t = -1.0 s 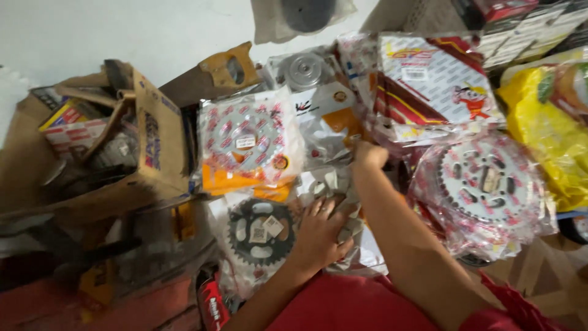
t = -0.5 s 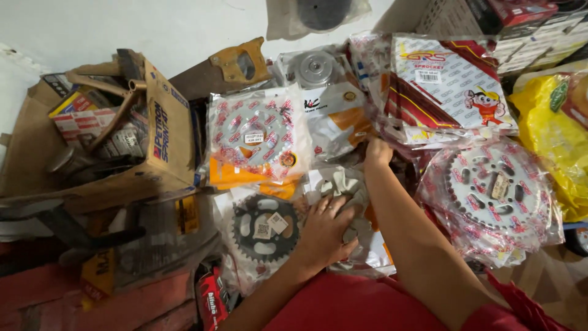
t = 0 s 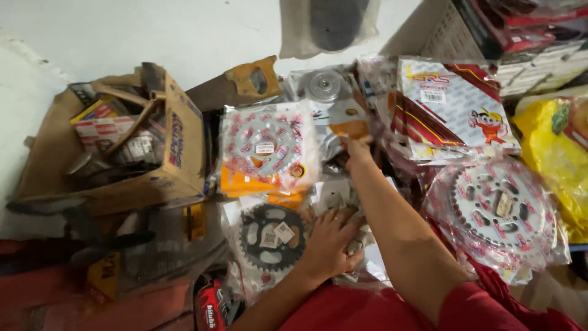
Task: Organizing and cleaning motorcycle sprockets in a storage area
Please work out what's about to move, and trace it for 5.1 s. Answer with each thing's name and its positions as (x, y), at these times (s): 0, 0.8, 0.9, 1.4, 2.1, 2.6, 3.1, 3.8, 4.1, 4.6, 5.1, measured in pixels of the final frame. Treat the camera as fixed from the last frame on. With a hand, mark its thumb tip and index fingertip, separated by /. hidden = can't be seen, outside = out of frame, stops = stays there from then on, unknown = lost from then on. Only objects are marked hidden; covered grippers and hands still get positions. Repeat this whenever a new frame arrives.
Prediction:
white and orange KC Racing Parts packet: (338, 133) (393, 168) (411, 190) (378, 216) (368, 223) (365, 231) stops
crumpled pale cleaning rag: (335, 202) (360, 248) (354, 267) (376, 241) (386, 218) (349, 245) (354, 254) (274, 265) (227, 235) (270, 230) (271, 205)
left hand: (360, 251)/(365, 216) (358, 260)/(373, 240) (350, 276)/(367, 255) (372, 277)/(393, 250) (408, 258)/(421, 246) (370, 289)/(379, 264) (362, 257)/(353, 238) (286, 292)/(268, 242) (239, 243)/(225, 224) (283, 263)/(287, 241) (290, 227)/(287, 205)
right hand: (343, 138)/(356, 139) (406, 185)/(418, 190) (433, 206)/(442, 208) (402, 263)/(401, 267) (405, 274)/(407, 266) (429, 262)/(450, 242) (394, 255)/(385, 252) (288, 276)/(289, 242) (289, 296)/(288, 276) (295, 280)/(308, 261) (277, 285)/(276, 289)

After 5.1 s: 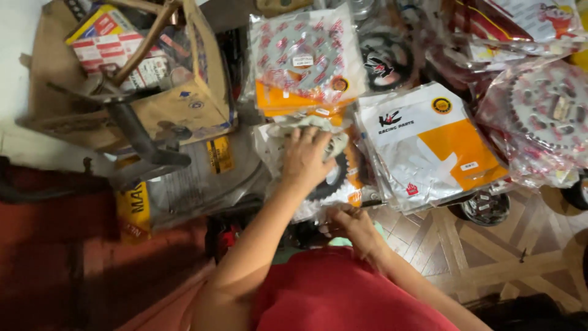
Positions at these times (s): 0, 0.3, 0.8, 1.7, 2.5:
crumpled pale cleaning rag: (312, 136) (304, 168) (313, 175) (265, 179) (304, 178)
black sprocket in clear bag with white labels: (314, 170) (316, 166) (316, 176) (327, 174) (306, 59)
left hand: (332, 159)/(330, 135) (331, 195)/(335, 173) (329, 205)/(336, 181) (282, 169)/(267, 162) (316, 197)/(309, 169)
right hand: (327, 213)/(324, 217) (338, 203)/(343, 204) (339, 198)/(334, 200) (342, 200)/(339, 203) (313, 113)/(309, 104)

